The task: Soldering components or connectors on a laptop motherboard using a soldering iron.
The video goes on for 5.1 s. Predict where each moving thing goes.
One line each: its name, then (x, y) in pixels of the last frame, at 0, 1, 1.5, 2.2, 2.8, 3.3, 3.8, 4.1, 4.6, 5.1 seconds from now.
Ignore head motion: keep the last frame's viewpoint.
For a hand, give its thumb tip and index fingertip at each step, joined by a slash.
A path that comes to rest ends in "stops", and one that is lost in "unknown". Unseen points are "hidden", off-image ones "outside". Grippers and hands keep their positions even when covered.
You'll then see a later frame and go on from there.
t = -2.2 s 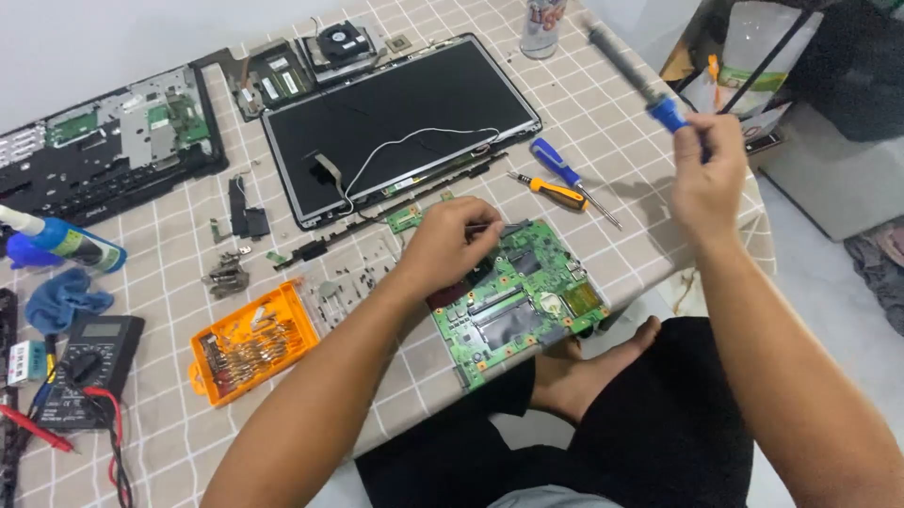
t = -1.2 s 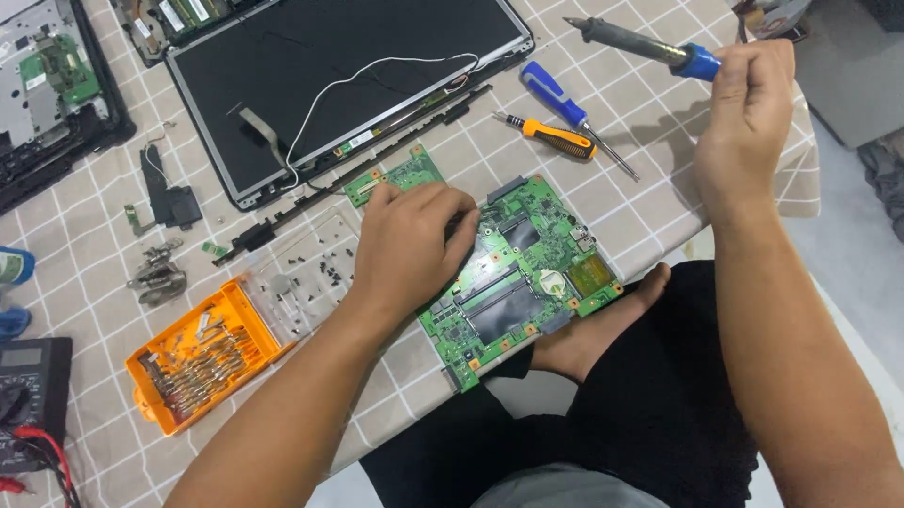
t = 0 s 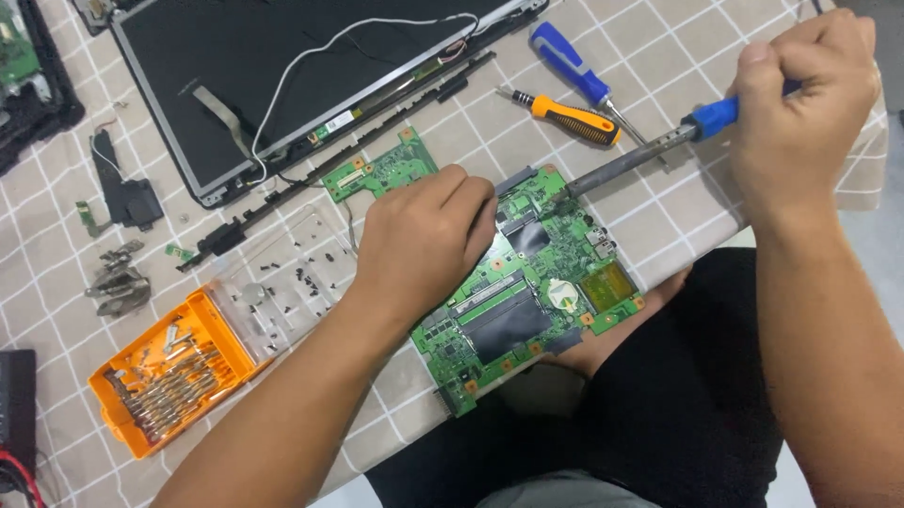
blue-handled soldering iron: (686, 130) (656, 129) (655, 128) (654, 127) (654, 128) (654, 131) (654, 131) (678, 113) (712, 89) outside
right hand: (755, 51)/(741, 92) (710, 48)/(725, 101) (700, 56)/(725, 101) (702, 54)/(721, 93) (699, 62)/(723, 94) (708, 65)/(725, 99) (718, 61)/(725, 98) (743, 40)/(748, 91) (811, 9)/(754, 82) (785, 11)/(809, 4)

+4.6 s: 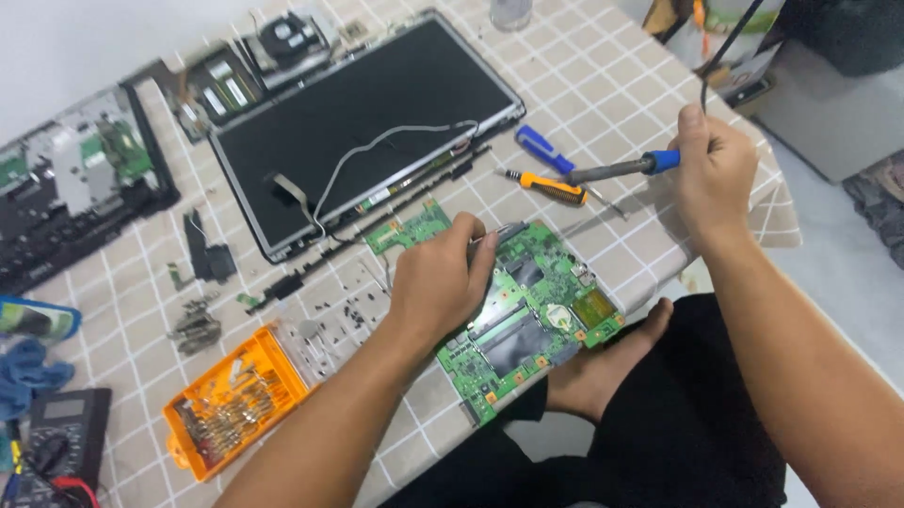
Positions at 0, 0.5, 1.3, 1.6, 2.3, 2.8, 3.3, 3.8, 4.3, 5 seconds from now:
blue-handled soldering iron: (644, 164) (660, 96) (663, 172) (637, 195) (628, 193) (621, 197) (637, 201) (628, 198) stops
thin metal tweezers: (492, 236) (488, 239) (484, 239) (473, 239) (490, 254) (491, 236) (494, 239) (497, 242) stops
left hand: (490, 238)/(474, 237) (490, 242)/(475, 244) (503, 282)/(464, 249) (473, 262)/(451, 246) (477, 266)/(474, 257) (466, 250)/(471, 244) (475, 257)/(479, 239) (470, 262)/(477, 250) stops
right hand: (694, 111)/(673, 158) (675, 113)/(689, 108) (709, 139)/(711, 113) (679, 158)/(692, 133) (677, 161)/(683, 151) (669, 157)/(680, 154) (690, 161)/(676, 173) (677, 154)/(681, 155) (671, 155)/(679, 151) (663, 153)/(680, 153)

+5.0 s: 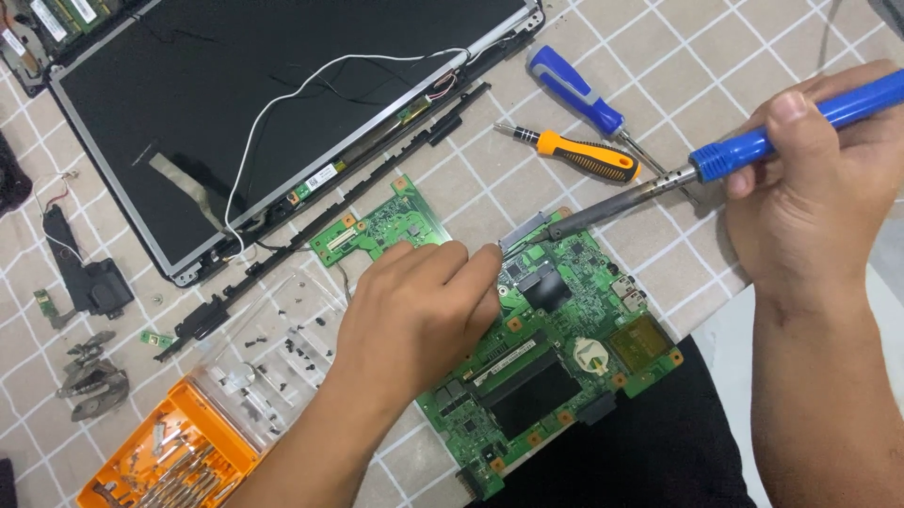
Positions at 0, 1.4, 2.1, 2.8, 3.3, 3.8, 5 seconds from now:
right hand: (787, 103)/(815, 100) (809, 97)/(830, 94) (803, 99)/(824, 95) (803, 99)/(822, 101) (799, 101)/(817, 100) (795, 97)/(816, 97) (807, 98)/(828, 95)

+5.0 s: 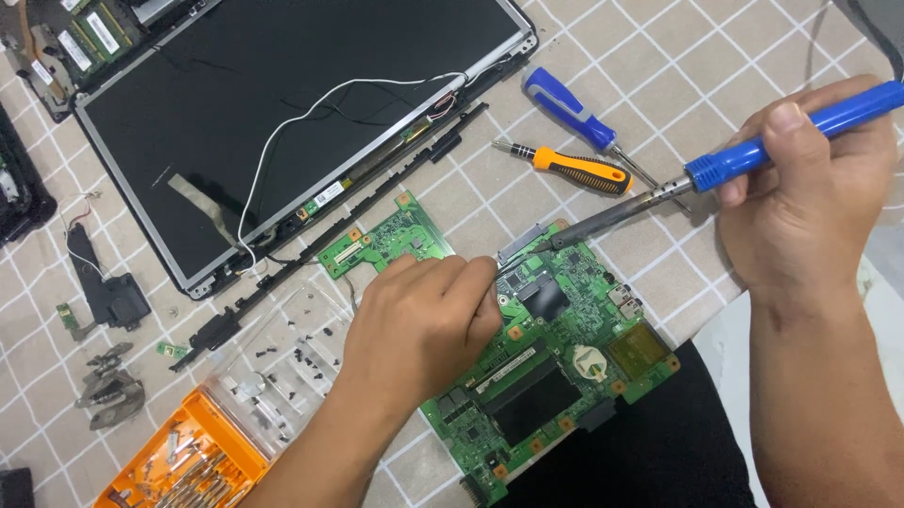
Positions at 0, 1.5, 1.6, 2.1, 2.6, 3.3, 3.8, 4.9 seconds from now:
left hand: (475, 283)/(483, 280) (480, 287)/(478, 291) (482, 288)/(478, 287) (483, 288)/(478, 290) (481, 286)/(479, 289) (481, 287)/(479, 288) (483, 288)/(481, 289) (488, 294)/(497, 261)

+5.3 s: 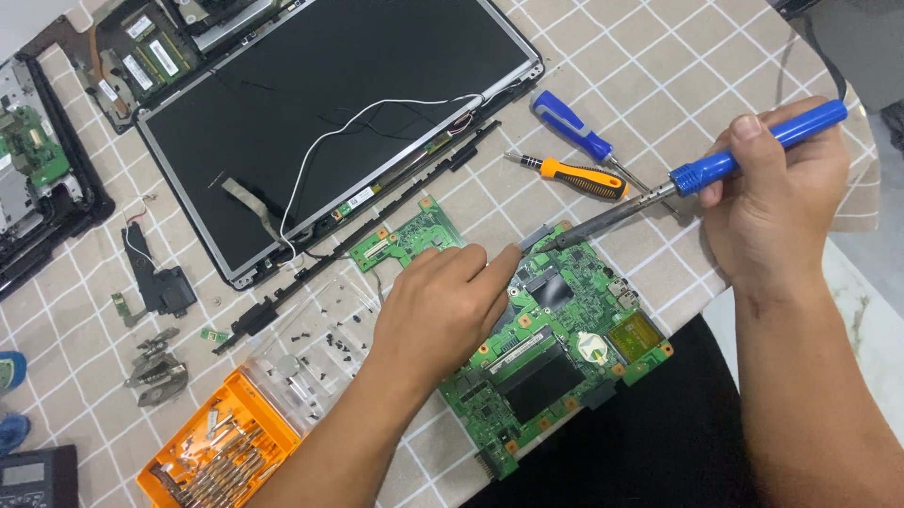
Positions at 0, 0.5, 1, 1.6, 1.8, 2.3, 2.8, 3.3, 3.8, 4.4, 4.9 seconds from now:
right hand: (745, 125)/(762, 133) (741, 120)/(761, 125) (727, 118)/(750, 128) (722, 108)/(737, 122) (723, 109)/(741, 120) (728, 113)/(747, 121) (722, 111)/(740, 124) (723, 112)/(737, 125) (730, 110)/(740, 122) (729, 113)/(744, 127) (732, 114)/(751, 124)

